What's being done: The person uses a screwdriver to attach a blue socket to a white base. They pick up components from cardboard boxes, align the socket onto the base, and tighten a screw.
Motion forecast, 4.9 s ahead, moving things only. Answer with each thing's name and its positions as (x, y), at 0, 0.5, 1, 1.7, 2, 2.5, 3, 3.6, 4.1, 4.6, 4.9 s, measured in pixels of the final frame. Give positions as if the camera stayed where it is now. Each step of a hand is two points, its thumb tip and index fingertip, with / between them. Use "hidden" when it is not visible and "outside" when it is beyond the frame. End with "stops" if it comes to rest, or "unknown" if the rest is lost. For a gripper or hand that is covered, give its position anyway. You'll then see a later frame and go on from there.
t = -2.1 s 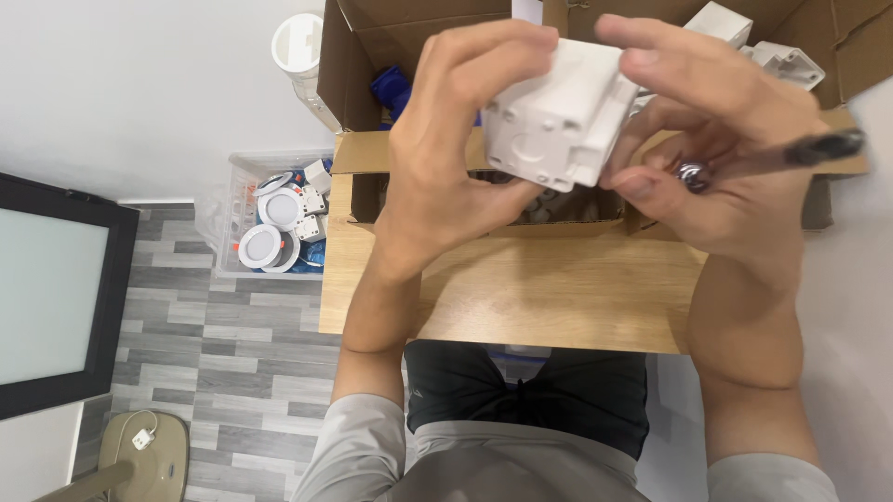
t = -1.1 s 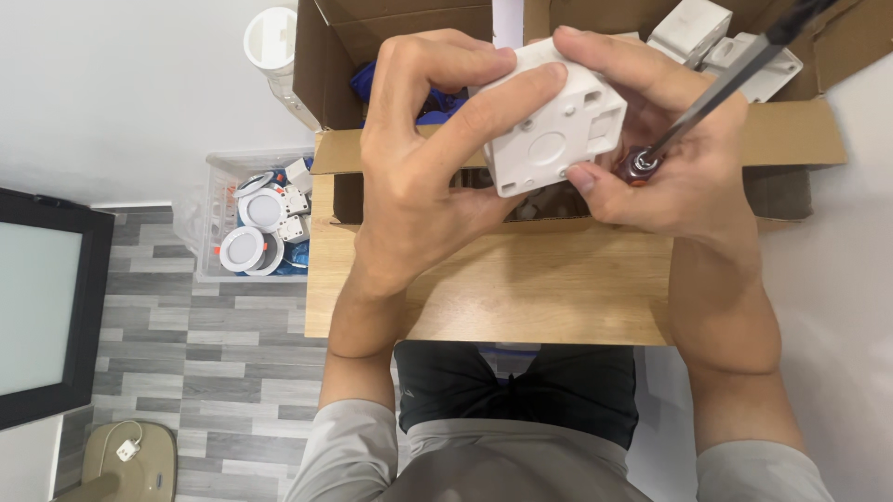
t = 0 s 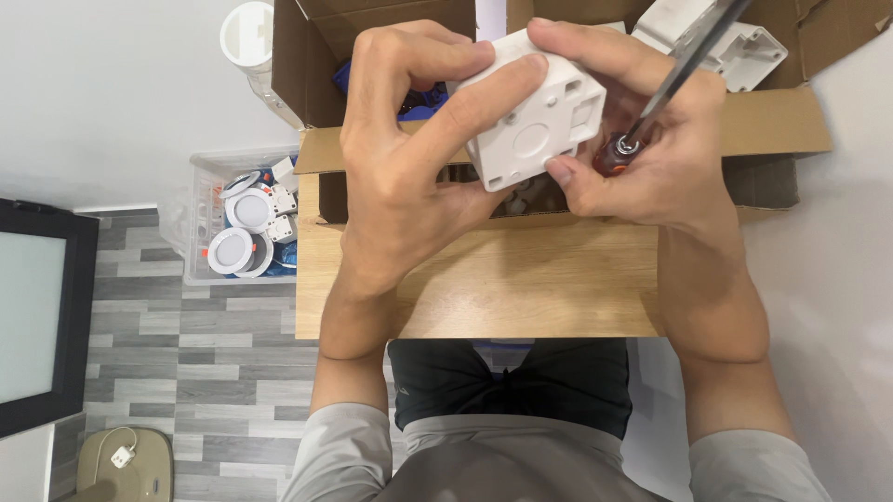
white square plastic base: (530, 110) (530, 108) (528, 110) (528, 112) (525, 109) (515, 83) (686, 42) hidden hidden hidden hidden
orange-handled screwdriver: (640, 124) (640, 121) (641, 120) (643, 120) (639, 118) (612, 90) (658, 73) (680, 65) (611, 181) (554, 276) (484, 310)
left hand: (556, 126)/(530, 64) (554, 114)/(529, 63) (554, 120)/(530, 65) (549, 117)/(528, 65) (547, 113)/(525, 65) (569, 140)/(508, 26) (501, 81)/(488, 48) (491, 78)/(475, 62) unknown
right hand: (539, 155)/(542, 27) (543, 153)/(539, 28) (550, 152)/(537, 30) (553, 148)/(539, 32) (550, 146)/(535, 31) (564, 105)/(517, 28) (673, 25)/(759, 67) (636, 73)/(655, 53) unknown

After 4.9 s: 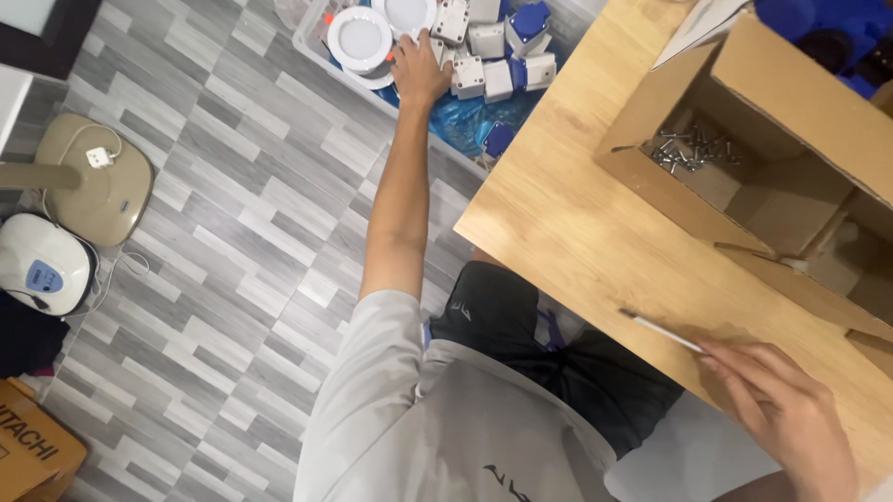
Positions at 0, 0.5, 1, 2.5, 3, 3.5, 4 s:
orange-handled screwdriver: (719, 360) (813, 381) (826, 395) (861, 406) stops
blue socket with white base: (435, 59) (458, 68) (419, 105) (708, 358) (721, 366) (720, 366) (714, 362)
left hand: (451, 61)/(425, 32) (454, 70)/(447, 42) (428, 139)/(403, 84) (752, 394)/(730, 362) (742, 374)/(767, 396) (742, 392)/(766, 398) (765, 411)/(772, 382)
right hand: (716, 369)/(703, 345) (809, 366)/(813, 373) (832, 401)/(834, 386) (689, 361)/(753, 344) (696, 364)/(763, 347) (701, 362)/(761, 347) (698, 358)/(754, 344)

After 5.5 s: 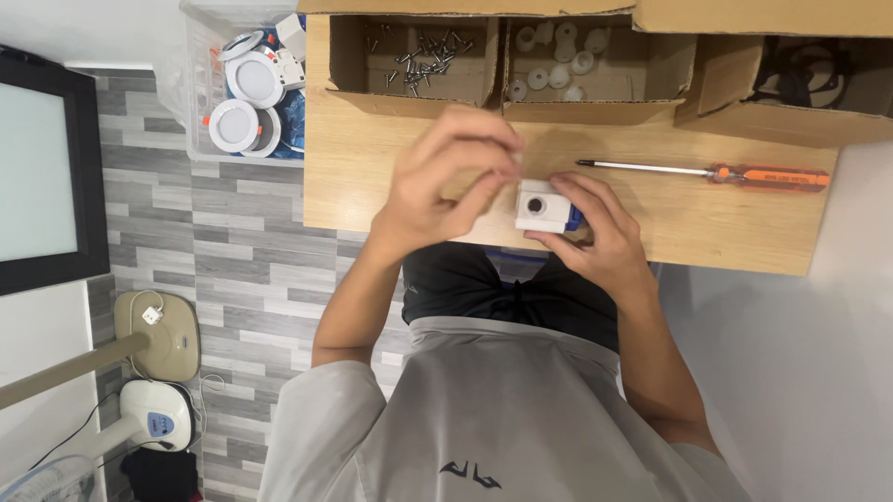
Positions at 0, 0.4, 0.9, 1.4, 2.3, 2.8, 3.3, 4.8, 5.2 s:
orange-handled screwdriver: (705, 173) (705, 173) (705, 173) (705, 173) (702, 204) (664, 243) (663, 242) (654, 243) (653, 246)
blue socket with white base: (548, 208) (548, 208) (548, 206) (554, 207) (513, 181) stops
small white threaded cap: hidden (469, 111) (543, 70) hidden hidden hidden hidden hidden hidden
left hand: (523, 176)/(523, 167) (465, 110)/(498, 92) (564, 84)/(537, 86) (580, 206)/(578, 185) (538, 207)/(543, 181) stops
right hand: (530, 225)/(556, 180) (527, 232)/(557, 182) (527, 232)/(554, 181) (609, 228)/(649, 183) (745, 216)/(774, 212) (738, 254)/(740, 241) (735, 247)/(732, 238) (699, 262)/(717, 244) (701, 257)/(706, 247)

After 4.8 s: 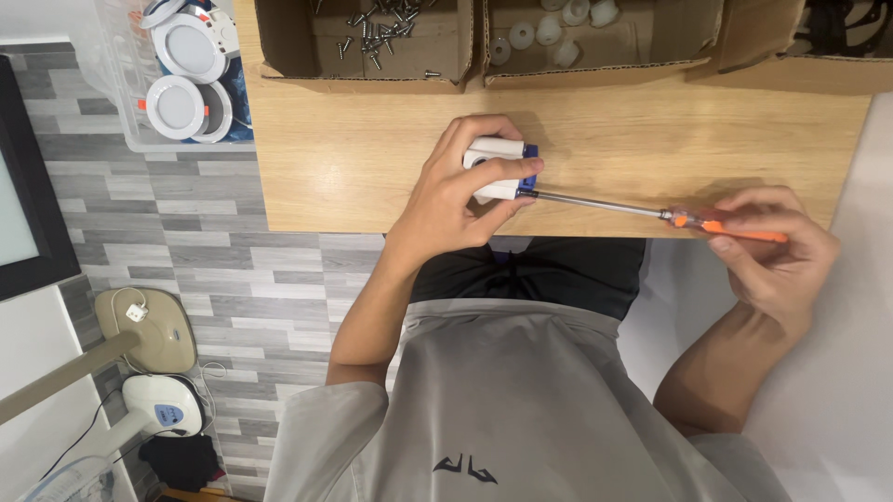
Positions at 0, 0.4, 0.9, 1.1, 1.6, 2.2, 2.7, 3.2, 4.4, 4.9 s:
right hand: (713, 236)/(733, 215) (716, 230)/(721, 218) (717, 223)/(718, 212) (710, 235)/(726, 218) (713, 233)/(724, 219) (713, 233)/(725, 221) (717, 229)/(719, 217) (737, 228)/(724, 214) (741, 236)/(724, 213) (715, 240)/(732, 222)

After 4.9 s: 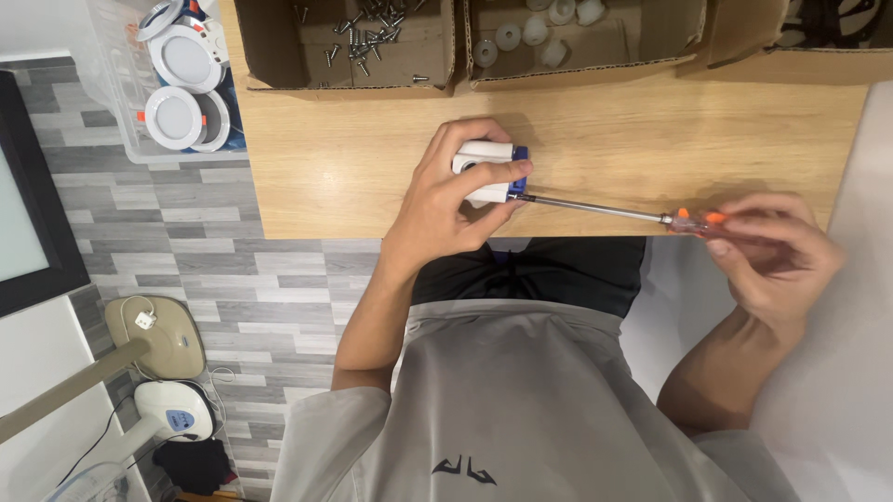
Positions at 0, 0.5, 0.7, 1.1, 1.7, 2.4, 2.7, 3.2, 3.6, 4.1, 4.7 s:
orange-handled screwdriver: (657, 218) (656, 219) (659, 217) (688, 221) (703, 210) (696, 201) (680, 208) (664, 211) (660, 212) (653, 218) (646, 224)
blue socket with white base: (490, 172) (492, 171) (491, 171) (493, 173) (487, 177) (486, 180) (480, 184) (484, 191) stops
small metal screw: (512, 195) (511, 196) (513, 196) (539, 202) hidden hidden hidden hidden hidden hidden hidden
left hand: (522, 191)/(527, 169) (524, 190)/(527, 169) (524, 192)/(527, 168) (539, 200)/(540, 194) (422, 74)/(366, 88) (529, 212)/(499, 152) (517, 212)/(502, 184) (501, 204)/(512, 180) (517, 215)/(511, 179) (514, 210)/(513, 178) (511, 211)/(516, 182)
right hand: (711, 237)/(729, 218) (701, 242)/(723, 233) (699, 240)/(723, 245) (731, 243)/(758, 257) (751, 238)/(777, 244) (806, 216)/(800, 199) (787, 224)/(785, 207) (765, 223)/(762, 205) (751, 213)/(747, 202) (755, 213)/(718, 218) (709, 236)/(704, 215)

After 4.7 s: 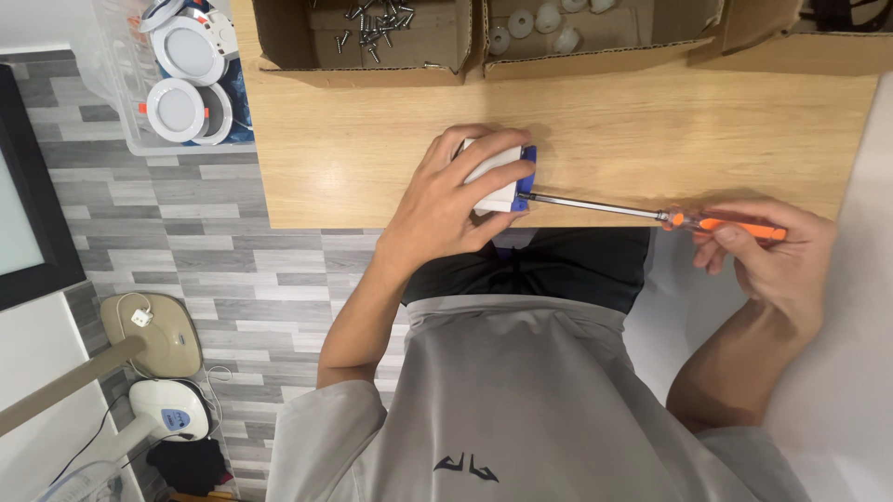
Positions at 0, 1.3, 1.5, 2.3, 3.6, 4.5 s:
right hand: (720, 226)/(714, 206) (747, 211)/(722, 211) (728, 221)/(730, 214) (738, 234)/(719, 210) (740, 206)/(722, 209) (714, 241)/(738, 222)

